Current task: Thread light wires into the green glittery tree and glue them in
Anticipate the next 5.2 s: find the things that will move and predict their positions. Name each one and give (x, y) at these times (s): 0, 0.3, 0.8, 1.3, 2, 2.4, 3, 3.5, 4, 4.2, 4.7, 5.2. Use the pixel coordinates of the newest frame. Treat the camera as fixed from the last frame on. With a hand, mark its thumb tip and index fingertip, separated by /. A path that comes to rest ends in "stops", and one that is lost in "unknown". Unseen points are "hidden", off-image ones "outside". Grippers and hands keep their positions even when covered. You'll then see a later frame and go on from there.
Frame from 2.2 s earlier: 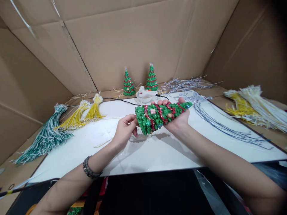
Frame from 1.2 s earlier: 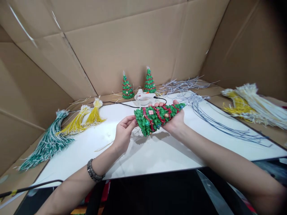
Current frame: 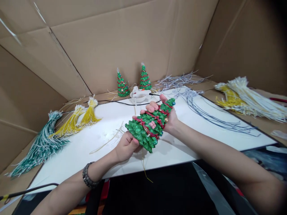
green glittery Christmas tree: (149, 126) (148, 128) (148, 129) (148, 126) (147, 124) (146, 124) (147, 125) (149, 125) (150, 126) (150, 126) (151, 121) (157, 110)
right hand: (161, 90)/(161, 108) (158, 94)/(160, 110) (159, 94)/(160, 112) (158, 94)/(159, 109) (160, 95)/(157, 107) (159, 97)/(156, 108) (160, 94)/(158, 109) (163, 91)/(161, 108) (162, 90)/(162, 109) (162, 90)/(163, 108) (168, 86)/(163, 103) (178, 80)/(168, 93)

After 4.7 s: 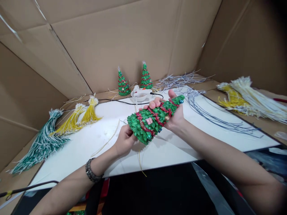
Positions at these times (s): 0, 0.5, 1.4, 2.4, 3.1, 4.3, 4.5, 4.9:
green glittery Christmas tree: (152, 120) (158, 109) (157, 113) (154, 116) stops
yellow and white light wire: (108, 141) (108, 141) (118, 126) (93, 113) (92, 114) (104, 114) (116, 133) (125, 129)
left hand: (143, 131)/(143, 133) (118, 115)/(120, 118) (118, 122)/(115, 124) (99, 104)/(103, 101) (114, 103)/(114, 102) (124, 110)/(129, 113) (136, 123)/(142, 126) (139, 121)/(145, 124)
right hand: (170, 85)/(165, 102) (181, 79)/(170, 92) (177, 79)/(162, 96) (169, 85)/(154, 102) (167, 86)/(154, 102) (164, 89)/(153, 99) (166, 85)/(155, 100) (166, 86)/(154, 99)

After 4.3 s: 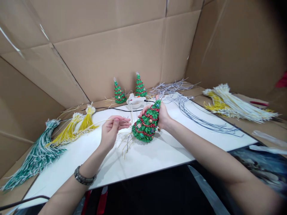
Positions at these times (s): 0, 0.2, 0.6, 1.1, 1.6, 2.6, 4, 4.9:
yellow and white light wire: (101, 122) (106, 137) (111, 134) (114, 127) (113, 138) (133, 154) (153, 148) (154, 108)
left hand: (120, 118)/(124, 120) (130, 129)/(136, 132) (133, 128)/(139, 130) (134, 125)/(138, 129) (134, 130)/(141, 131) (139, 132)/(145, 129) (137, 128)/(134, 128) (138, 130)/(136, 132)
right hand: (155, 97)/(145, 107) (156, 94)/(147, 107) (156, 95)/(146, 107) (156, 95)/(144, 104) (157, 94)/(145, 105) (155, 95)/(145, 108) (158, 104)/(152, 106) (158, 103)/(150, 107)

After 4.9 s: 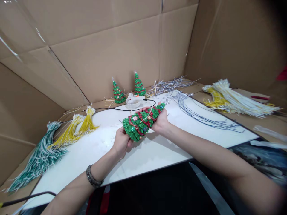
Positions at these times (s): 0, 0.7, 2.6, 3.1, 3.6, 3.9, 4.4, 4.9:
green glittery Christmas tree: (141, 122) (145, 115) hidden (114, 112) (117, 114) stops
white hot glue gun: (135, 99) (135, 99) (134, 93) (142, 108) (139, 120) stops
left hand: (137, 130)/(135, 132) (127, 125)/(129, 126) unknown
right hand: (157, 102)/(149, 106) (164, 96)/(155, 101) (138, 99)/(135, 94) (134, 119)/(136, 121) (133, 131)/(136, 132) (133, 132)/(136, 132) (134, 132)/(138, 133) (133, 131)/(138, 133)

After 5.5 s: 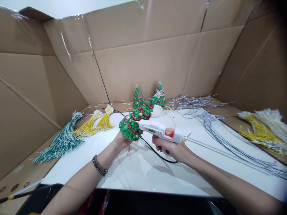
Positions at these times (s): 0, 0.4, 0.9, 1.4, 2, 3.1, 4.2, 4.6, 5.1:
green glittery Christmas tree: (136, 119) (136, 119) (137, 119) (136, 118) (135, 116) (148, 129) (149, 129) (148, 129) (147, 127)
white hot glue gun: (161, 131) (162, 131) (163, 129) (180, 100) (152, 108) (155, 109) stops
right hand: (153, 141)/(157, 144) (153, 141)/(157, 144) (155, 140)/(156, 142) (170, 107)/(171, 109) (153, 111)/(152, 106) (164, 111)/(159, 115) (165, 110)/(158, 115) (165, 111)/(158, 116) (150, 128)/(159, 110)

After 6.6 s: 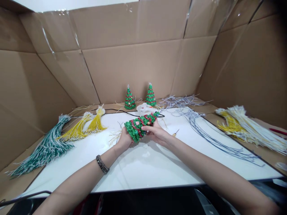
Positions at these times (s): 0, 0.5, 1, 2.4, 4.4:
right hand: (141, 128)/(147, 115) (140, 128)/(148, 115) (142, 128)/(148, 113) (141, 130)/(149, 112) (145, 129)/(149, 108)

